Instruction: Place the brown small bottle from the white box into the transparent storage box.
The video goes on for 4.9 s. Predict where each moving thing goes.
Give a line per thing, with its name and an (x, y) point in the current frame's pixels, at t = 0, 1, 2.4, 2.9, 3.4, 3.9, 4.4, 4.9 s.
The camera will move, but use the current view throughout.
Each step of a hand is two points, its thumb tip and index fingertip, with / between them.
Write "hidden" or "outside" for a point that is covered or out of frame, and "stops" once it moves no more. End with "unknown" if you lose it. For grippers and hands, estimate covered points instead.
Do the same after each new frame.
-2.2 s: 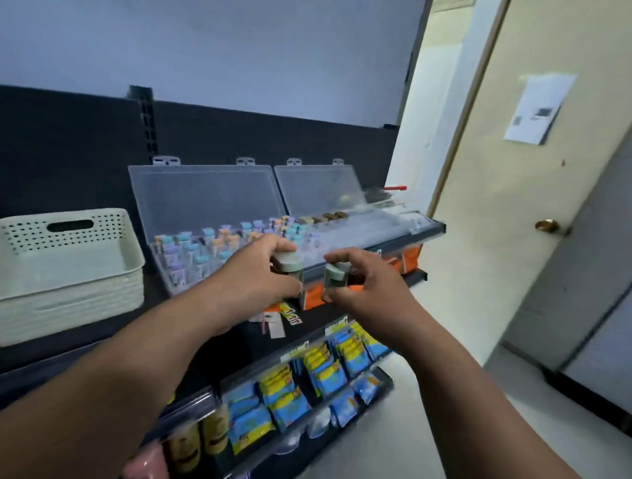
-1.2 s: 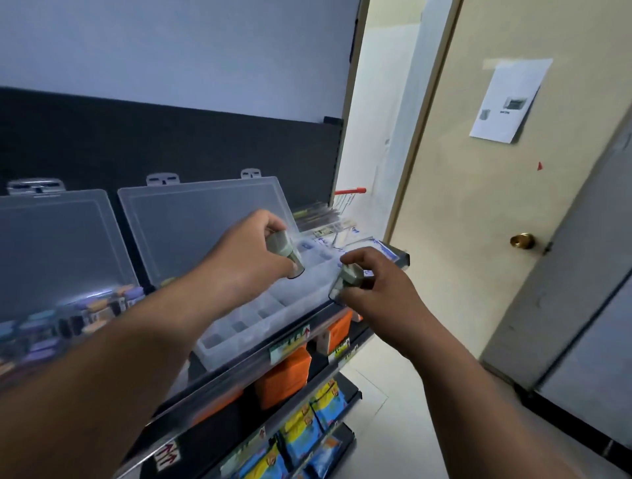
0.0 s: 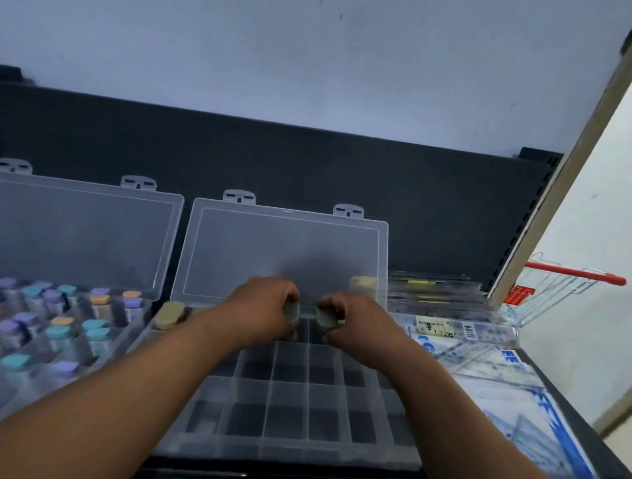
left hand: (298, 333)/(302, 302) (200, 319)/(177, 244) unknown
right hand: (323, 336)/(315, 299) (202, 316)/(229, 264) unknown

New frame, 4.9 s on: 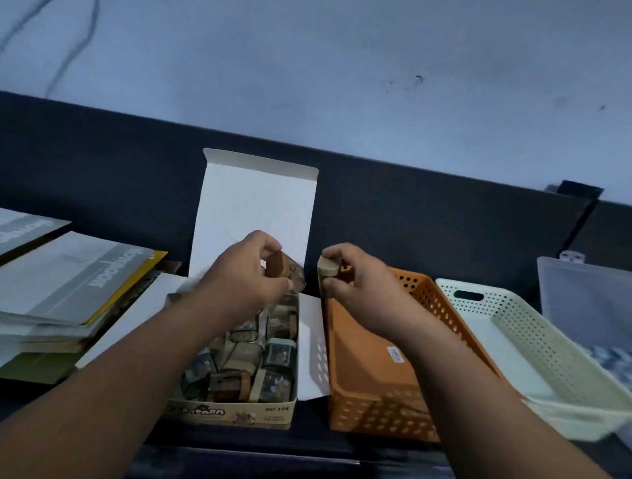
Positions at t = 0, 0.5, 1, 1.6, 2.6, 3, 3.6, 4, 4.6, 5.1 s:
small dark brown bottle: (284, 270) (491, 316) outside outside outside outside outside stops
small tan-lidded bottle: (328, 273) (545, 343) outside outside outside outside outside stops
left hand: (292, 279)/(284, 246) (513, 335)/(501, 290) outside outside outside outside outside outside outside outside
right hand: (325, 275)/(320, 249) (533, 347)/(521, 311) outside outside outside outside outside outside outside outside

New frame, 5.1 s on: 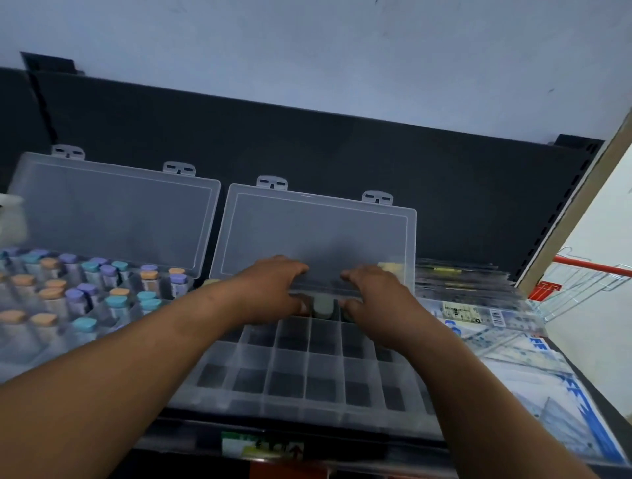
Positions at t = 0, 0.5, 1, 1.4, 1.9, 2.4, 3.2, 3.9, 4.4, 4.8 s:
left hand: (309, 305)/(313, 268) (53, 302)/(59, 233) outside outside outside outside outside outside outside outside
right hand: (338, 297)/(339, 269) (83, 300)/(115, 259) outside outside outside outside outside outside outside outside

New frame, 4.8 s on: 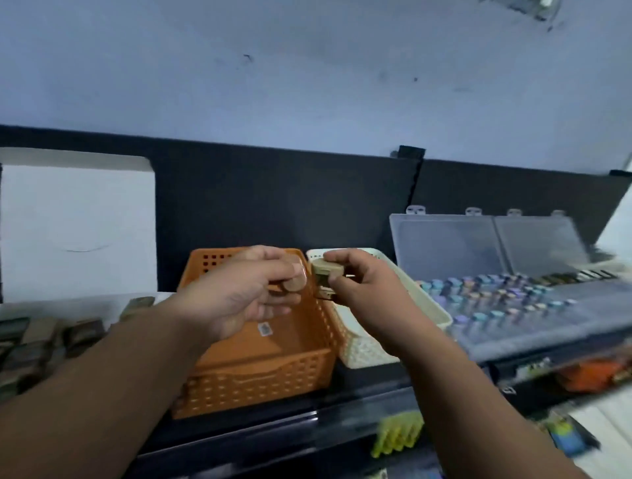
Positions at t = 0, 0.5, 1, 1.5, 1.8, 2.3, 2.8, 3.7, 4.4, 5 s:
small brown-lidded bottle: (292, 277) (602, 342) outside outside (619, 272) (592, 283) (582, 290) hidden hidden hidden
small beige-lidded bottle: (327, 278) outside outside outside outside (597, 285) (586, 292) hidden hidden hidden
left hand: (305, 267)/(301, 257) (627, 371)/(611, 338) outside outside (628, 274)/(620, 265) (596, 286)/(593, 281) (583, 295)/(585, 294) (576, 276)/(543, 240) (469, 411)/(404, 332) (169, 419)/(46, 353)
right hand: (329, 273)/(319, 258) outside outside outside outside (605, 290)/(591, 272) (592, 302)/(574, 286) (572, 277)/(548, 248) (462, 390)/(409, 317) (208, 357)/(168, 296)

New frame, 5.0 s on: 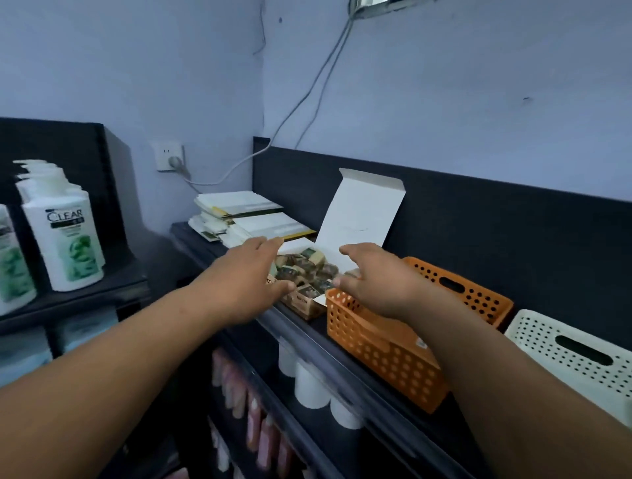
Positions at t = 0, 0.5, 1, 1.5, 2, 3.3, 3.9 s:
small light brown bottle: hidden hidden hidden (309, 268) (314, 246) outside hidden
small green-lidded bottle: hidden hidden (305, 263) (305, 263) (308, 233) hidden hidden
left hand: (299, 281)/(285, 229) (301, 257)/(300, 237) (301, 260)/(310, 257) (302, 267)/(316, 263) (314, 250)/(324, 241) outside unknown
right hand: (332, 276)/(339, 242) (319, 268)/(322, 247) (317, 281)/(317, 270) (317, 283)/(318, 272) (331, 251)/(334, 241) unknown

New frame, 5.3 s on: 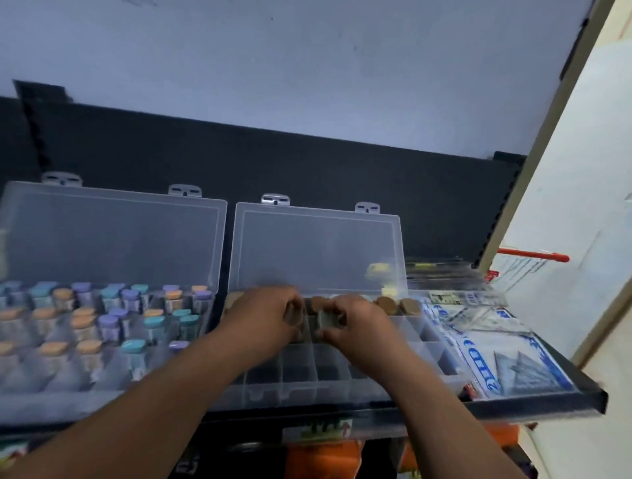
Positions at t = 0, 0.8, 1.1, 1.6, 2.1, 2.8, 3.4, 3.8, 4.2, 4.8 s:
small light brown bottle: (293, 315) (294, 331) hidden hidden hidden hidden hidden hidden hidden hidden
small green-lidded bottle: (329, 320) (321, 338) (318, 345) hidden hidden hidden hidden hidden hidden hidden
left hand: (303, 330)/(306, 316) (263, 324)/(264, 310) (93, 345)/(96, 298) unknown
right hand: (318, 330)/(318, 308) (293, 311)/(297, 292) (137, 337)/(156, 302) unknown

